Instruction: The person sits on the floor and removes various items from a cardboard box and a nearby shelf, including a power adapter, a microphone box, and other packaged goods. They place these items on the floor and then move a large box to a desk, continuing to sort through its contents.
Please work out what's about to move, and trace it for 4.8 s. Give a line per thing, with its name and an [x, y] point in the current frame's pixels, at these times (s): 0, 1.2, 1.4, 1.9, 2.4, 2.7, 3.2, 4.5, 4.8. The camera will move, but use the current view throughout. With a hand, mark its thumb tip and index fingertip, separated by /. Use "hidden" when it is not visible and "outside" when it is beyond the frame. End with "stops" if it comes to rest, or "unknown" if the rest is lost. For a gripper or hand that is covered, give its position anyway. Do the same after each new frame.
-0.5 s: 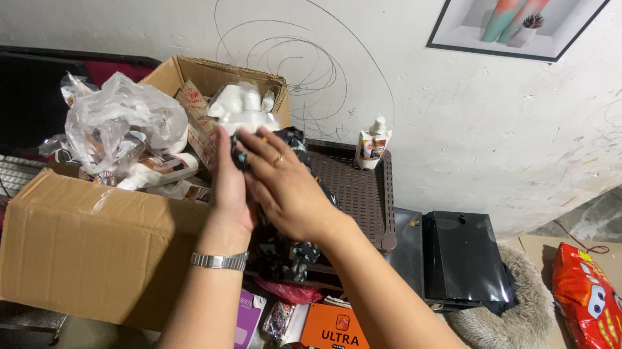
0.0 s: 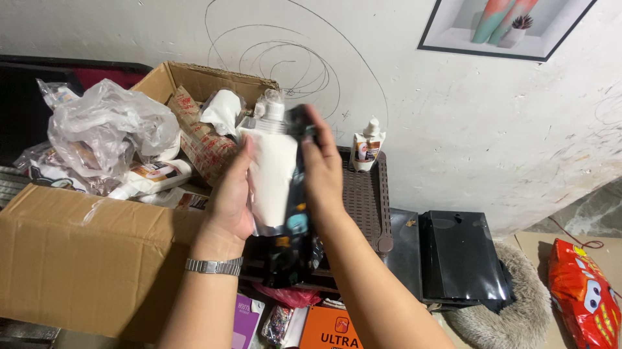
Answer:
white spout pouch in clear wrap: [272, 174] [233, 158] [242, 168] [276, 200] [261, 152] [314, 134] [319, 143] [275, 203] [289, 222]
black patterned cloth: [296, 218] [299, 203] [310, 217] [305, 246] [292, 248] [298, 224] [300, 243] [329, 219] [330, 240]
left hand: [246, 143]/[273, 137] [195, 132]/[239, 123] [229, 148]/[257, 127] [278, 164]/[293, 145] [228, 121]/[221, 115] [277, 93]/[283, 97] [314, 90]/[314, 81] [287, 159]/[296, 160] [308, 186]/[307, 199]
right hand: [300, 138]/[304, 108] [236, 215]/[222, 189] [264, 203]/[253, 168] [279, 149]/[288, 105] [276, 196]/[286, 164] [343, 161]/[326, 152] [339, 184]/[312, 184] [357, 123]/[344, 124] [320, 133]/[312, 157]

